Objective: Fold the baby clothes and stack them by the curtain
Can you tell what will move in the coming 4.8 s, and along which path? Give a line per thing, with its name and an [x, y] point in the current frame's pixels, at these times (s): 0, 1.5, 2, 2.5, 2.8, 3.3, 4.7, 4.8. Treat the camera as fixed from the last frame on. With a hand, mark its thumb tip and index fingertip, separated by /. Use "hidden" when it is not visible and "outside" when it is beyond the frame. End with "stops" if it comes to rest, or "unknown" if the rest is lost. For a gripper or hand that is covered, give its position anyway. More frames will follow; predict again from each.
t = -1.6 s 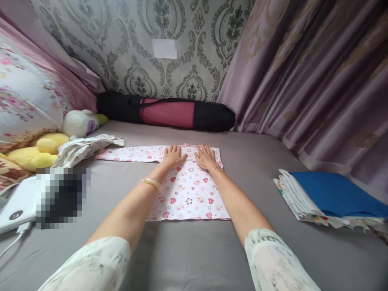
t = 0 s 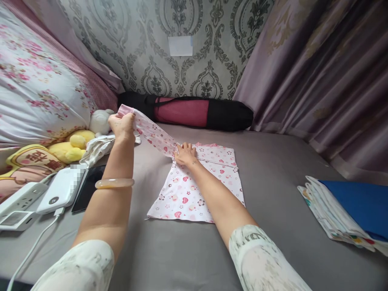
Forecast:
pink patterned baby shirt: [195, 179] [202, 183] stops
left hand: [135, 117]/[129, 114] [180, 156]/[182, 143] [178, 156]/[183, 148] [199, 154]/[199, 149] [199, 154]/[198, 148] [199, 154]/[186, 145] [197, 154]/[196, 146] [195, 155]/[194, 147]
right hand: [174, 152]/[177, 148] [222, 152]/[220, 147] [230, 155]/[230, 149] [201, 157]/[200, 149] [203, 157]/[202, 149] [210, 155]/[215, 149] [215, 154]/[214, 146] [216, 155]/[215, 148]

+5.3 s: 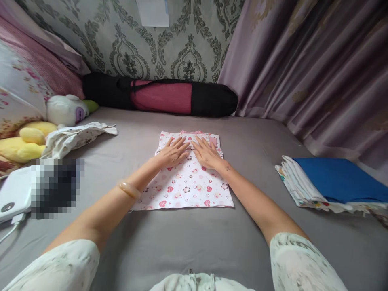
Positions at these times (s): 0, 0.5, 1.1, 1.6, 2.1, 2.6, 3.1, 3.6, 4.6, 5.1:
pink patterned baby shirt: [187, 171] [187, 171] [187, 171] [186, 171] [186, 169] [186, 172] [187, 178] [187, 171] [189, 155] [189, 155]
left hand: [187, 152]/[188, 142] [187, 162]/[188, 150] [184, 208]/[191, 202] [179, 205]/[183, 207] [179, 199]/[180, 200] [143, 198]/[158, 195] [130, 205]/[148, 201] [148, 169]/[148, 165] [158, 141]/[158, 138] [159, 141]/[156, 139]
right hand: [196, 150]/[193, 141] [196, 160]/[194, 149] [201, 208]/[190, 196] [214, 209]/[206, 205] [222, 201]/[213, 199] [234, 203]/[215, 197] [247, 214]/[220, 210] [234, 174]/[226, 172] [221, 144]/[221, 144] [220, 145]/[221, 145]

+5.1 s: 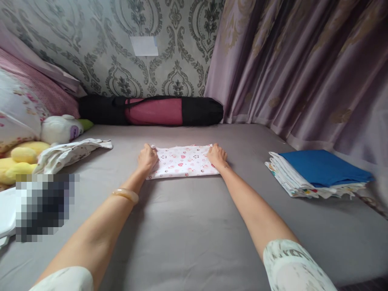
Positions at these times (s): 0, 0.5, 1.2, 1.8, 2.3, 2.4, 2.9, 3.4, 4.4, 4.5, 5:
left hand: [154, 150]/[151, 149] [151, 145]/[148, 151] [180, 163]/[178, 155] [181, 164]/[175, 155] [183, 157]/[184, 149] [184, 157]/[184, 150] [171, 158]/[165, 151] [169, 159]/[162, 152] [167, 165]/[166, 157] stops
right hand: [212, 149]/[213, 149] [213, 147]/[213, 151] [183, 163]/[181, 154] [198, 156]/[202, 148] [186, 156]/[185, 148] [185, 157]/[184, 149] [196, 158]/[199, 150] [201, 155]/[205, 147] [190, 156]/[192, 148] [185, 156]/[187, 148] [178, 157]/[180, 149]

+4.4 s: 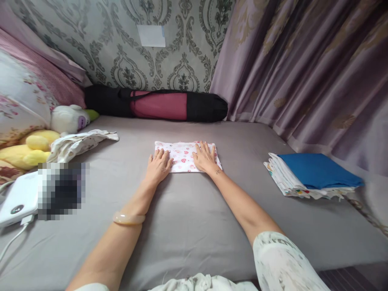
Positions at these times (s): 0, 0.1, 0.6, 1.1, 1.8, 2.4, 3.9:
left hand: [171, 159]/[169, 152] [171, 159]/[170, 152] [171, 159]/[170, 152] [154, 154]/[156, 146] [150, 152]/[152, 146] [142, 147]/[148, 146] [177, 155]/[178, 148]
right hand: [193, 152]/[195, 144] [188, 152]/[190, 144] [182, 153]/[183, 144] [173, 152]/[176, 144] [159, 152]/[161, 143] [151, 151]/[154, 144] [180, 156]/[179, 147]

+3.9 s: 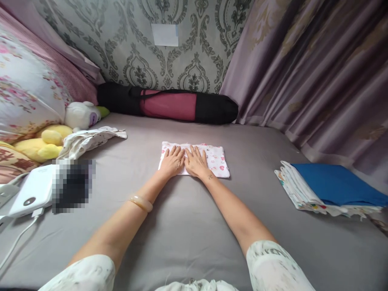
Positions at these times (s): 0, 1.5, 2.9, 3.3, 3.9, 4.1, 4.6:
pink patterned baby shirt: [193, 160] [193, 160] [193, 160] [193, 160] [199, 132] [202, 142] [194, 164]
left hand: [184, 158]/[184, 150] [180, 154]/[177, 147] [174, 148]/[176, 148] [173, 148]/[177, 147] [174, 119]/[176, 119] [170, 136]/[176, 135] [159, 169]/[169, 163]
right hand: [187, 158]/[186, 149] [210, 156]/[214, 148] [217, 153]/[215, 151] [217, 152]/[216, 147] [232, 129]/[228, 127] [232, 147]/[226, 146] [229, 176]/[219, 175]

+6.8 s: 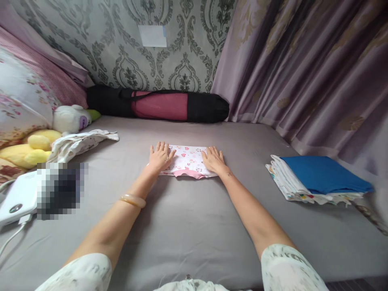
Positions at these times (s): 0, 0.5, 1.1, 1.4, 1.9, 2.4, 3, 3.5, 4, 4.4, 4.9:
left hand: [175, 151]/[169, 145] [173, 152]/[169, 148] [179, 153]/[175, 149] [188, 158]/[185, 152] [174, 157]/[173, 151] [167, 157]/[169, 152] unknown
right hand: [202, 152]/[207, 148] [202, 153]/[207, 148] [196, 153]/[200, 148] [191, 156]/[193, 149] [181, 157]/[183, 149] [176, 153]/[179, 146] [167, 153]/[170, 147] [156, 152]/[160, 144] [150, 155]/[155, 147] [160, 150]/[163, 143] [202, 155]/[205, 149]

